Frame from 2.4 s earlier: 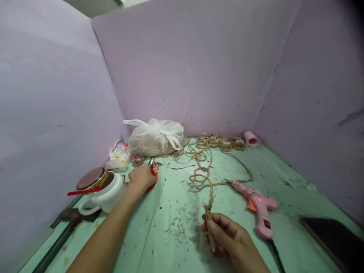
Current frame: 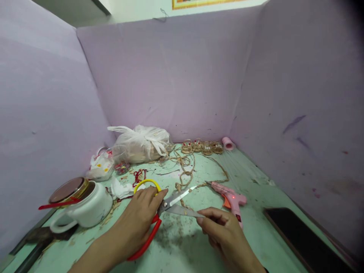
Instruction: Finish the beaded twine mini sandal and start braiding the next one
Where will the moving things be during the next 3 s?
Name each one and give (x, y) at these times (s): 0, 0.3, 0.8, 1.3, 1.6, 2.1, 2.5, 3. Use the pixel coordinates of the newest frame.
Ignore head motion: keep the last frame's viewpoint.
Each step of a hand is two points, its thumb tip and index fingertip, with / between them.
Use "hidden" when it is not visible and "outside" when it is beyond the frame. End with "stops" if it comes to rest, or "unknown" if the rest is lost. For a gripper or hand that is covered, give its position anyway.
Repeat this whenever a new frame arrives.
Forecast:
red and yellow handled scissors: (158, 212) (158, 210) (151, 208) (155, 218) (132, 200) (127, 206) stops
braided jute twine: (198, 217) (197, 215) (198, 212) (195, 212) (201, 205) (199, 206) (200, 205) (188, 215)
left hand: (149, 215)/(169, 192) (151, 215)/(169, 197) (150, 211)/(161, 201) (149, 222)/(162, 203) (129, 205)/(132, 199) (129, 204)/(126, 210) (133, 167)/(131, 160) (196, 237)/(196, 235)
right hand: (195, 216)/(195, 221) (196, 215)/(196, 220) (197, 214)/(198, 218) (196, 214)/(196, 215) (200, 209)/(200, 211) (198, 208)/(198, 209) (199, 207)/(199, 210) (188, 224)/(183, 220)

